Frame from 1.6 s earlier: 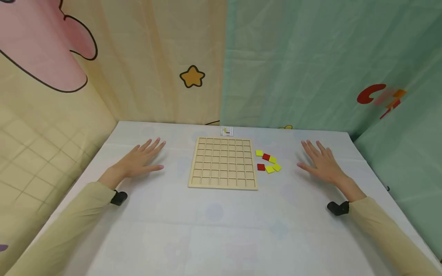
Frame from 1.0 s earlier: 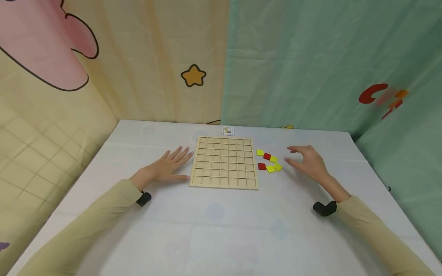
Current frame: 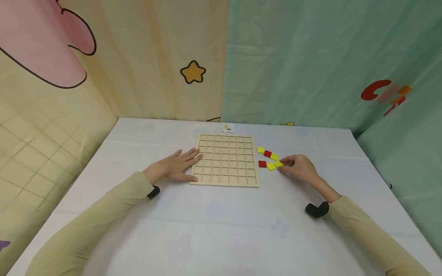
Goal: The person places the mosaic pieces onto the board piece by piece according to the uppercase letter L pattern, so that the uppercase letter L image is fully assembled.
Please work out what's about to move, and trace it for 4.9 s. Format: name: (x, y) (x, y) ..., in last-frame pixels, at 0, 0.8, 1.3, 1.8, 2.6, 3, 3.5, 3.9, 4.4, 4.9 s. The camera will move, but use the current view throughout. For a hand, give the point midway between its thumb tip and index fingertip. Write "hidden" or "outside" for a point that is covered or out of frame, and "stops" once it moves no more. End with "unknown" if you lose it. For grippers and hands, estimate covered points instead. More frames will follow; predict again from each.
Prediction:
yellow square tile: (278, 164) (272, 157) (252, 150) (236, 141) (219, 141) stops
right hand: (279, 166) (274, 159) (253, 152) (236, 143) (218, 142) (217, 143) (216, 144) (217, 142) (229, 135) (251, 134)

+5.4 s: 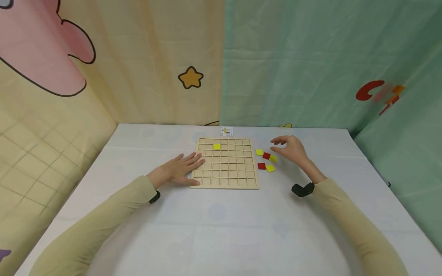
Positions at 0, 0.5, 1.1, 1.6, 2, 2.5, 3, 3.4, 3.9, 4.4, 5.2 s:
yellow square tile: (273, 158) (273, 158) (273, 158) (273, 157) (266, 152) (250, 150) (233, 147) (222, 148) (217, 151) stops
right hand: (271, 146) (276, 157) (275, 160) (275, 158) (267, 154) (251, 151) (233, 148) (223, 148) (216, 152) (216, 153) (224, 148)

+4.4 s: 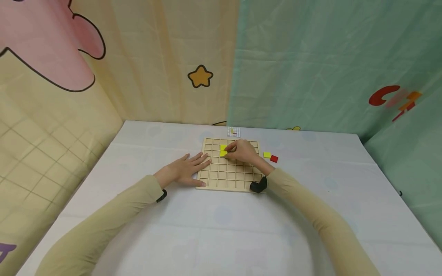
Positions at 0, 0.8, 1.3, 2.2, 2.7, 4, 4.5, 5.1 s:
yellow square tile: (267, 155) (267, 155) (267, 155) (267, 155) (267, 155) (256, 151) (244, 152) (230, 156)
right hand: (223, 154) (232, 149) (254, 146) (268, 154) (267, 156) (256, 152) (243, 152) (228, 157)

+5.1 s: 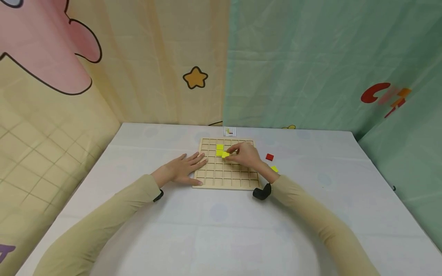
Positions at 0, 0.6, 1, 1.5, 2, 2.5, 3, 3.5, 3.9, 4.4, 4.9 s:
right hand: (224, 156) (218, 160) (218, 160) (219, 160) (232, 152) (252, 150) (269, 155) (274, 164) (273, 169) (273, 171) (274, 173)

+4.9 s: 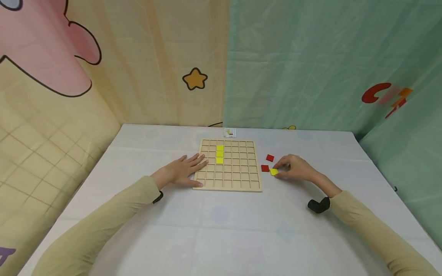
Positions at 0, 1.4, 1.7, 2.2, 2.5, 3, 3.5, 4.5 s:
yellow square tile: (274, 172) (256, 162) (246, 161) (232, 160) (224, 162) (219, 166) stops
right hand: (274, 174) (256, 165) (246, 163) (231, 162) (224, 164) (218, 168) (218, 168) (234, 162)

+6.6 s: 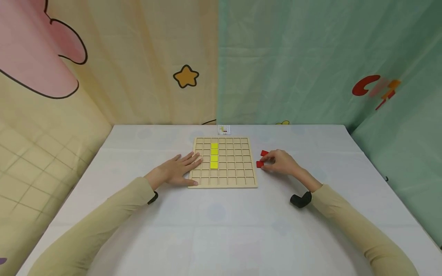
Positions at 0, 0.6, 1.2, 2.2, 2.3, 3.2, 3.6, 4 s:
red square tile: (260, 164) (259, 161) (249, 157) (224, 164) stops
right hand: (261, 166) (260, 163) (249, 159) (224, 165) (223, 165) (221, 167) (230, 161) (250, 152)

